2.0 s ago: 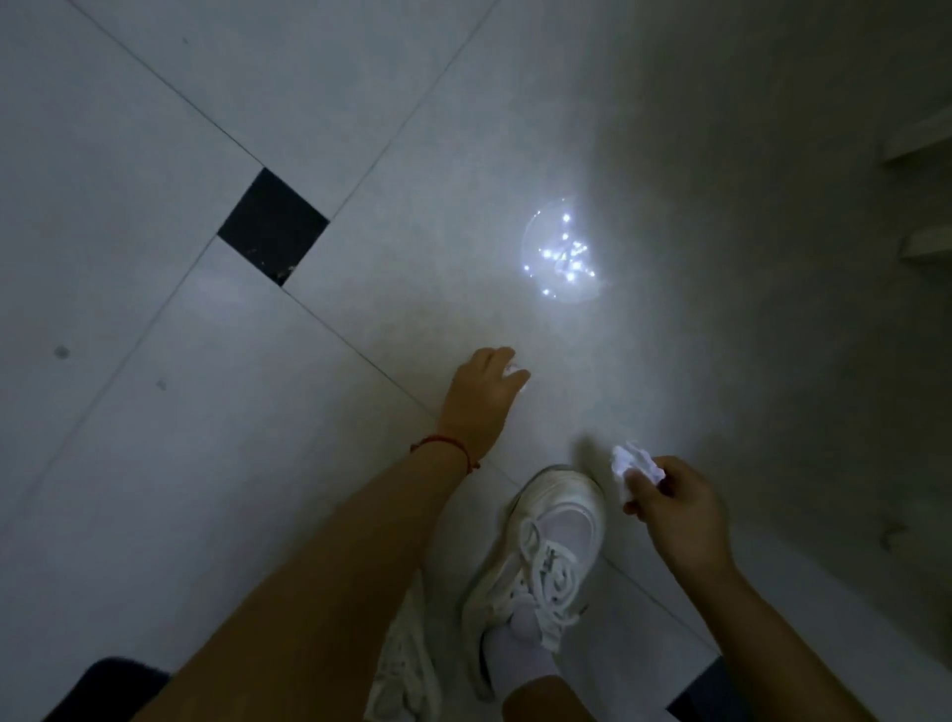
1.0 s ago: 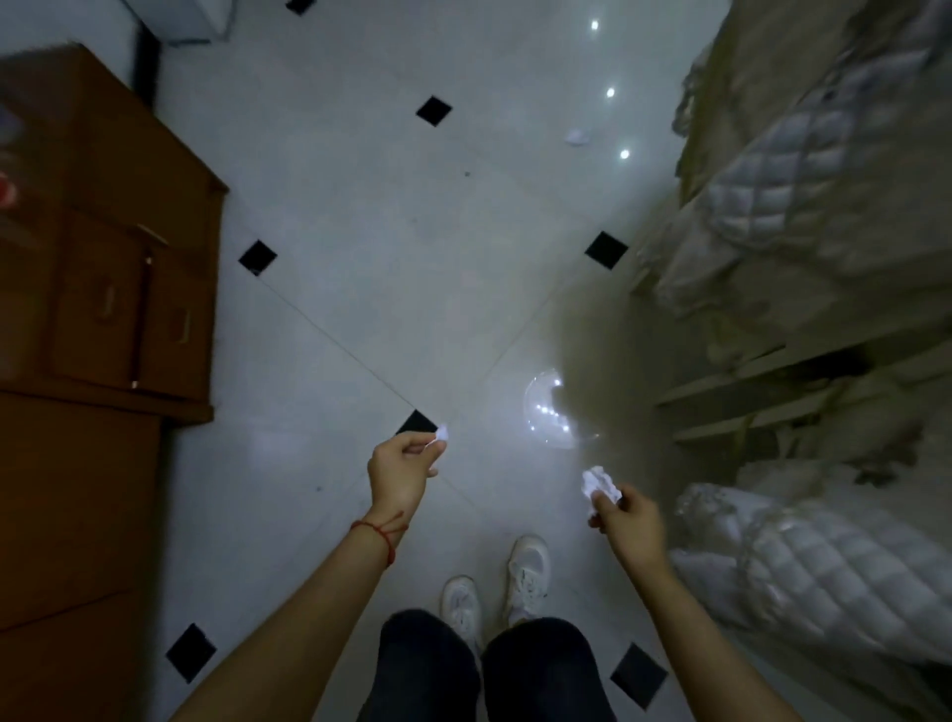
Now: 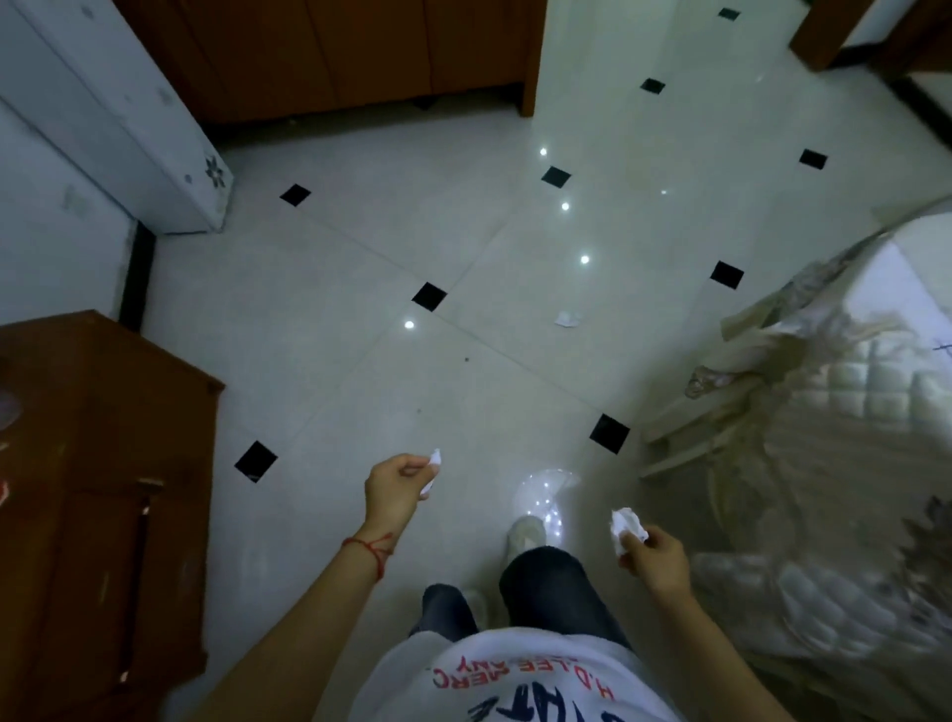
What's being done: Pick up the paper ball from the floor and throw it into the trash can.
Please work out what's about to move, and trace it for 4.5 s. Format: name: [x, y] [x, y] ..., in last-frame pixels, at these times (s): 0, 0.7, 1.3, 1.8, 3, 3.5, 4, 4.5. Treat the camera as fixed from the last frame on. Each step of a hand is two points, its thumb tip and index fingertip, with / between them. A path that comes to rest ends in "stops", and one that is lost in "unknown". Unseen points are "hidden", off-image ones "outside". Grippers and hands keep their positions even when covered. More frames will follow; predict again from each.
crumpled white paper ball: [626, 527] [687, 245] [796, 190] outside outside outside outside outside
small crumpled white paper: [431, 469] [517, 201] [712, 52] [844, 40] outside outside outside outside
left hand: [440, 458]/[435, 467] [521, 205]/[518, 212] [715, 62]/[709, 57] [846, 45]/[839, 50] outside outside outside outside
right hand: [620, 538]/[619, 546] [678, 249]/[675, 255] [784, 195]/[782, 190] [950, 132]/[936, 138] outside outside outside outside

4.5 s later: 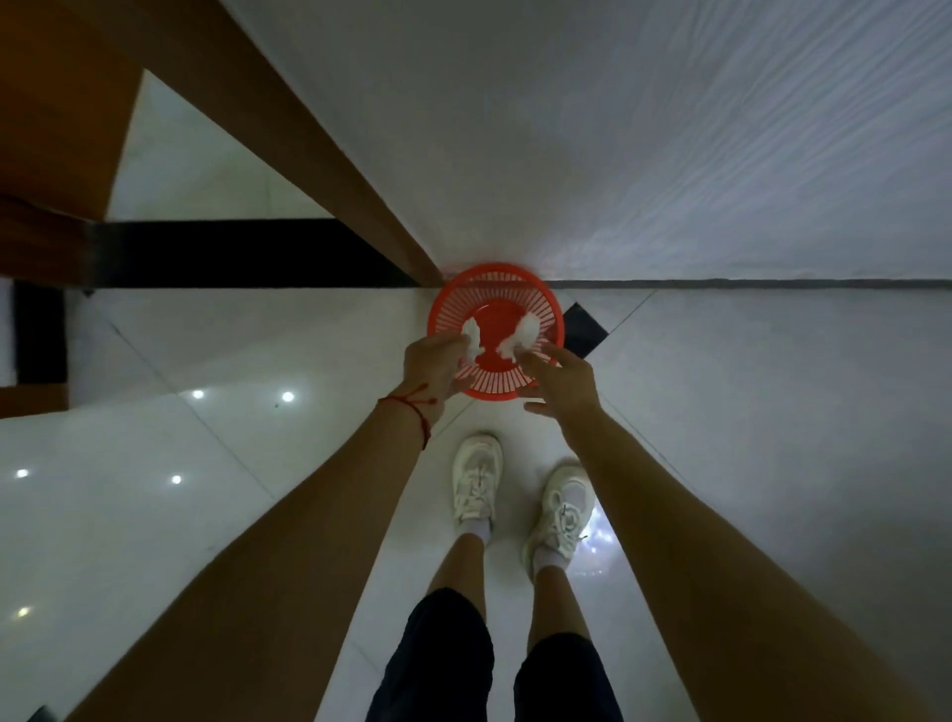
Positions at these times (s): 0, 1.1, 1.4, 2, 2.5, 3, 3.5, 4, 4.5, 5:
small crumpled white paper: [472, 339] [779, 606] hidden hidden hidden hidden hidden hidden hidden hidden
left hand: [473, 341]/[473, 348] outside/[892, 676] outside outside outside outside outside outside outside outside
right hand: [515, 350]/[530, 351] outside outside outside outside outside outside outside outside outside

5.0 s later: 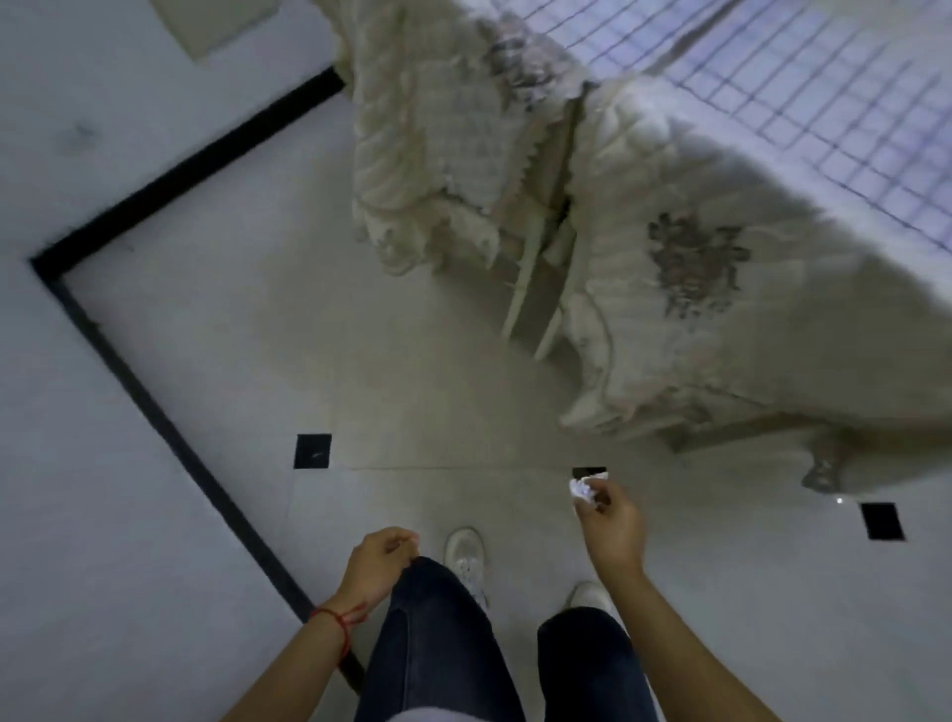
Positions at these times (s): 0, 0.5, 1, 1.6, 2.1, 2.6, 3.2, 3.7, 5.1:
crumpled white paper ball: [586, 487] outside outside outside outside outside outside outside outside
left hand: [413, 541]/[422, 540] [704, 646]/[712, 656] outside outside outside outside outside outside outside
right hand: [574, 485]/[574, 497] outside outside outside outside outside outside outside outside

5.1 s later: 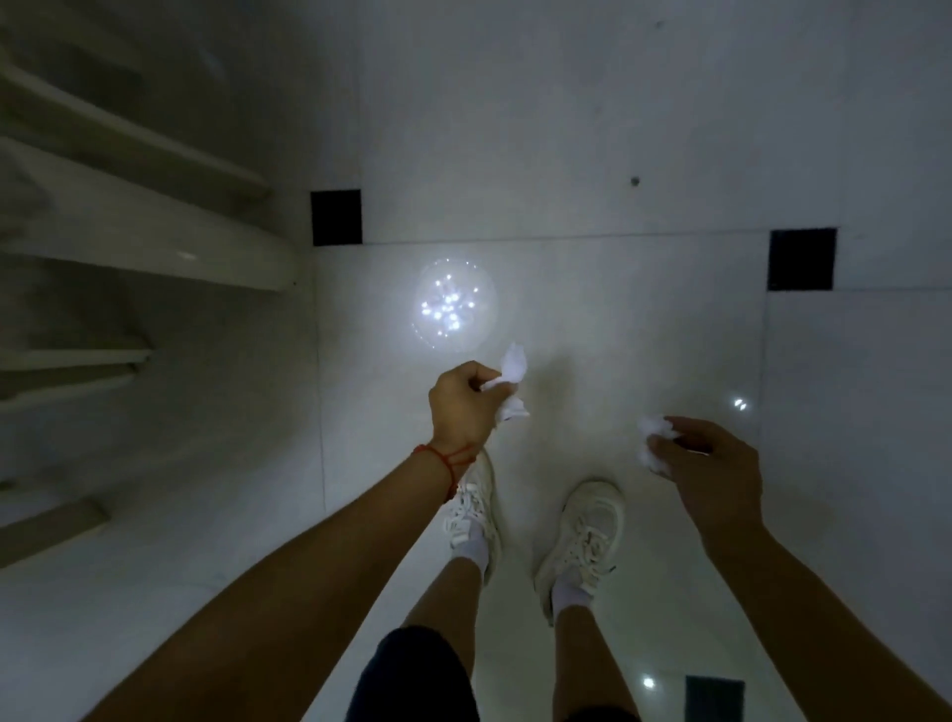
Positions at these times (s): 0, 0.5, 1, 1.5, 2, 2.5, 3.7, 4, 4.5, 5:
crumpled white paper ball: [657, 442] [802, 616] hidden hidden hidden outside outside outside outside outside
loosely crumpled white tissue: [510, 383] [44, 535] hidden hidden hidden hidden outside outside outside outside
left hand: [509, 384]/[504, 390] [118, 490]/[77, 542] unknown
right hand: [642, 434]/[650, 422] [787, 606]/[781, 543] unknown

